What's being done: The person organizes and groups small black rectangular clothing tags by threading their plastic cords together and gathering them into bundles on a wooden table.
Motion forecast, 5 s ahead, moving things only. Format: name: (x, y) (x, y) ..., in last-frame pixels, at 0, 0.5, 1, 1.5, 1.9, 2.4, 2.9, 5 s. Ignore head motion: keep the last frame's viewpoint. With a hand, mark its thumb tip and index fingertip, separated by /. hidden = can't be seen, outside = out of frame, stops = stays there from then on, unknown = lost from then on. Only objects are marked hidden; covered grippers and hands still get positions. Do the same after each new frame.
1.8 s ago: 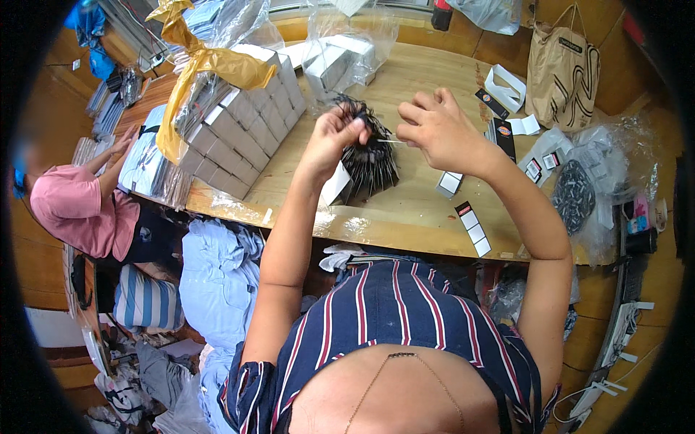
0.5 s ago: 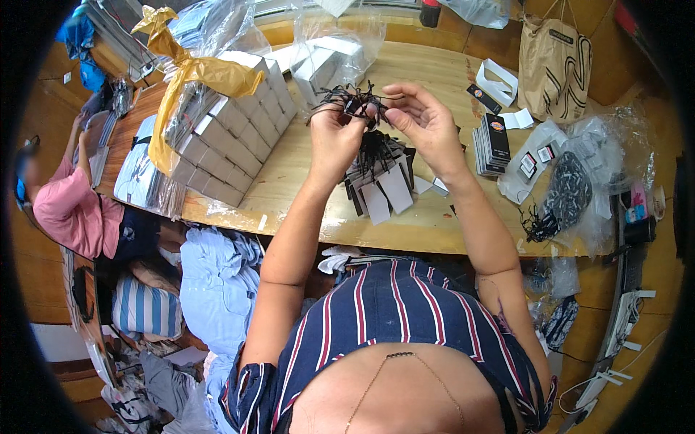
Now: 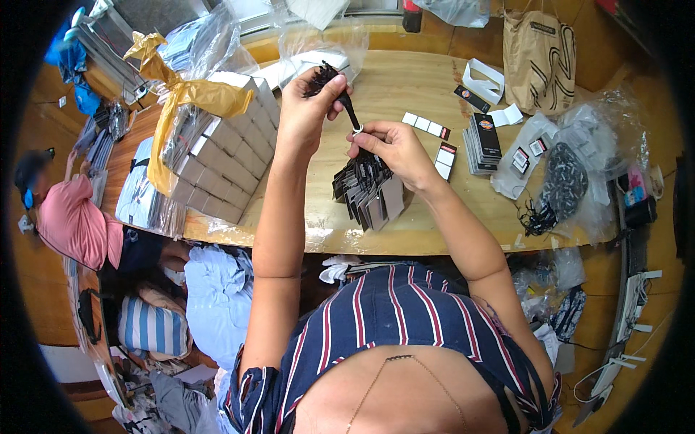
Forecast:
bundle of black clothing tags with cords: (367, 182) (378, 172) (372, 170) (366, 163) (320, 175) (364, 161) (335, 147) (374, 156)
white rubber band: (357, 130) (362, 107) hidden hidden hidden hidden hidden hidden
left hand: (344, 78)/(343, 80) (380, 136)/(355, 104) (379, 136)/(375, 129) (294, 146)/(319, 91) (290, 167)/(333, 152) (317, 163)/(309, 153) (318, 72)/(327, 79) (366, 221)/(340, 179)
right hand: (357, 138)/(352, 142) (358, 114)/(355, 108) (356, 119)/(355, 108) (328, 83)/(320, 75) (266, 117)/(262, 116) (389, 99)/(383, 98) (307, 66)/(302, 64) (397, 195)/(396, 198)

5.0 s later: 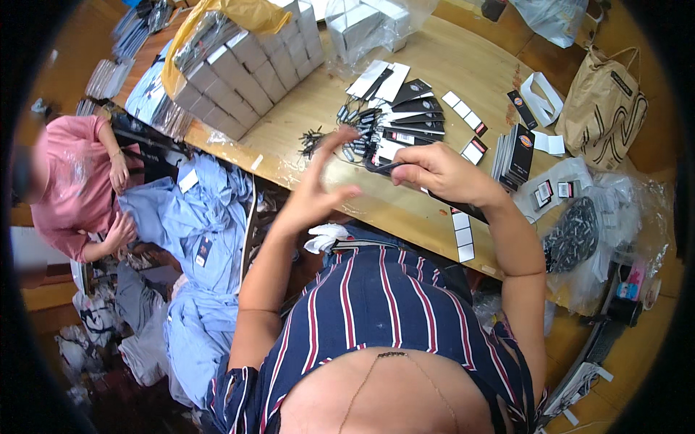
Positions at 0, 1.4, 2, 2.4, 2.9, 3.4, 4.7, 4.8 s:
left hand: (360, 186)/(350, 133) (333, 135)/(338, 130) (330, 129)/(332, 127) (328, 128)/(329, 124) (329, 127)/(329, 125) (330, 133)/(329, 122) (322, 129)/(323, 128) (321, 130)/(321, 128)
right hand: (402, 173)/(400, 174) (348, 113)/(345, 109) (345, 125)/(346, 125) (346, 127)/(347, 127) (339, 130)/(341, 126) (338, 127)/(342, 126) (328, 129)/(330, 122) (328, 129)/(331, 122)

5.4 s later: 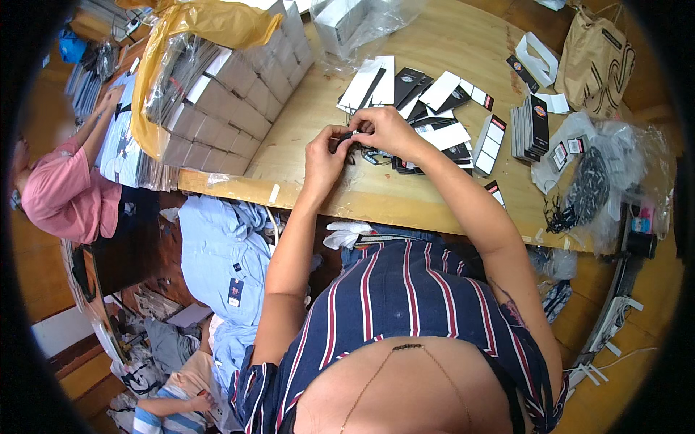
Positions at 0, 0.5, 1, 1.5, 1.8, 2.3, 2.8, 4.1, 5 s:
bundle of black clothing tags with cords: (407, 117) (408, 114) (407, 113) (407, 113) (408, 114) (411, 112) (416, 87) (492, 94) (466, 104)
white rubber band: (345, 135) (348, 134) (343, 136) (344, 135) hidden hidden hidden (516, 19) hidden
left hand: (351, 144)/(344, 131) (339, 136)/(338, 128) (333, 134)/(335, 128) (341, 139)/(333, 132) (333, 134)/(331, 132) (340, 116)/(335, 113) (448, 50)/(445, 28) (521, 2)/(525, 25) (515, 18)/(516, 44)
right hand: (357, 137)/(356, 128) (354, 134)/(349, 127) (350, 140)/(345, 128) (351, 135)/(346, 127) (341, 144)/(340, 132) (358, 127)/(355, 119) (427, 19)/(427, 11) outside outside

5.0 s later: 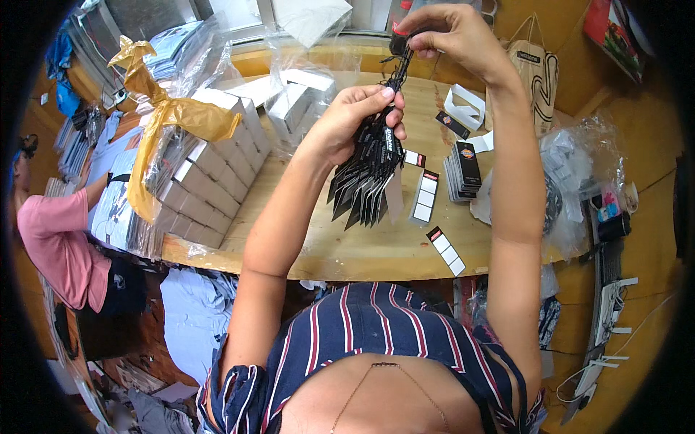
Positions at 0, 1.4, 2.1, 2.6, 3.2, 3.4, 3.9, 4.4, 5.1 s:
bundle of black clothing tags with cords: (369, 165) (472, 163) (472, 156) (459, 180) (479, 197) (487, 195) (487, 197) (491, 191) (465, 162)
white rubber band: hidden (483, 80) hidden hidden hidden hidden (504, 116) hidden hidden
left hand: (392, 88)/(399, 107) (478, 58)/(477, 58) (505, 61)/(491, 59) (487, 79)/(477, 81) (515, 111)/(499, 112) (510, 108)/(500, 119) (518, 50)/(513, 59) (530, 76)/(520, 92) (520, 64)/(505, 64)
right hand: (415, 42)/(405, 32) (525, 50)/(530, 56) (519, 94)/(497, 40) (541, 105)/(505, 38) (531, 108)/(522, 103) (545, 86)/(539, 75) (557, 60)/(556, 54) (585, 25)/(581, 25) (574, 6)/(573, 8)

